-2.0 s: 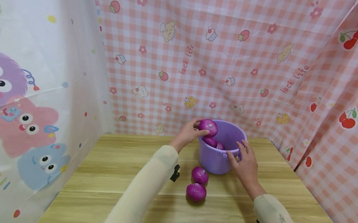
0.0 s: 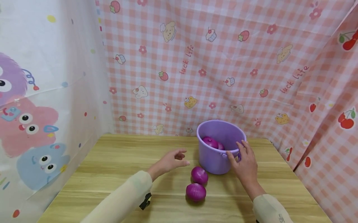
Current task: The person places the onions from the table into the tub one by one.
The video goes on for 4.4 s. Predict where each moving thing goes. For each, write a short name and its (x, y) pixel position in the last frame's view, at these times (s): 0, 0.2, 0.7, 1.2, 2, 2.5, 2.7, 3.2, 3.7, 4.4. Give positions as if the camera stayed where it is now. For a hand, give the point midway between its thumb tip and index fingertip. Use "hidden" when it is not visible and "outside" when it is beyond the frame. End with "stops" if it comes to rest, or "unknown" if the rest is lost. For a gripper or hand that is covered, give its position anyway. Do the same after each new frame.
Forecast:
purple onion: (196, 193) (196, 193) (196, 193) (196, 193) (197, 192) (197, 193) (196, 191) (195, 182) (195, 172) (195, 151)
left hand: (187, 154) (188, 160) (192, 174) (193, 182) (193, 186) (194, 187) (193, 185) (192, 177) (193, 167) (192, 147)

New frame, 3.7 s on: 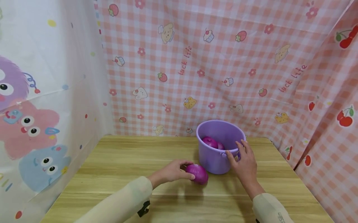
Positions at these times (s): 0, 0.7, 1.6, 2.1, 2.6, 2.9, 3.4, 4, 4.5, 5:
purple onion: (195, 172) (194, 151) (204, 130) (212, 129) (220, 134) (225, 145) stops
left hand: (193, 167) (192, 147) (201, 128) (210, 127) (217, 130) (218, 132) (213, 130) (200, 129) (189, 133) (185, 141)

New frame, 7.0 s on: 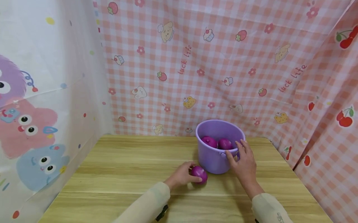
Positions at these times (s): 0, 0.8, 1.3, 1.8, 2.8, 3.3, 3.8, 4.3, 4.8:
purple onion: (199, 175) (198, 175) (194, 171) (191, 163) (187, 144) (186, 136) (189, 131) (195, 127) (206, 126)
left hand: (198, 169) (198, 170) (194, 167) (191, 159) (185, 140) (185, 132) (188, 127) (193, 123) (204, 122)

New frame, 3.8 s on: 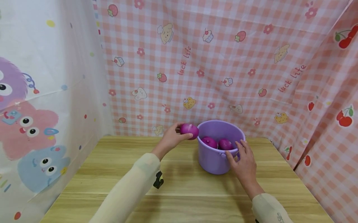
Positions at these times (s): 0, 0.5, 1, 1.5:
purple onion: (189, 131) (195, 128) (206, 126) hidden
left hand: (188, 128) (193, 124) (203, 123) unknown

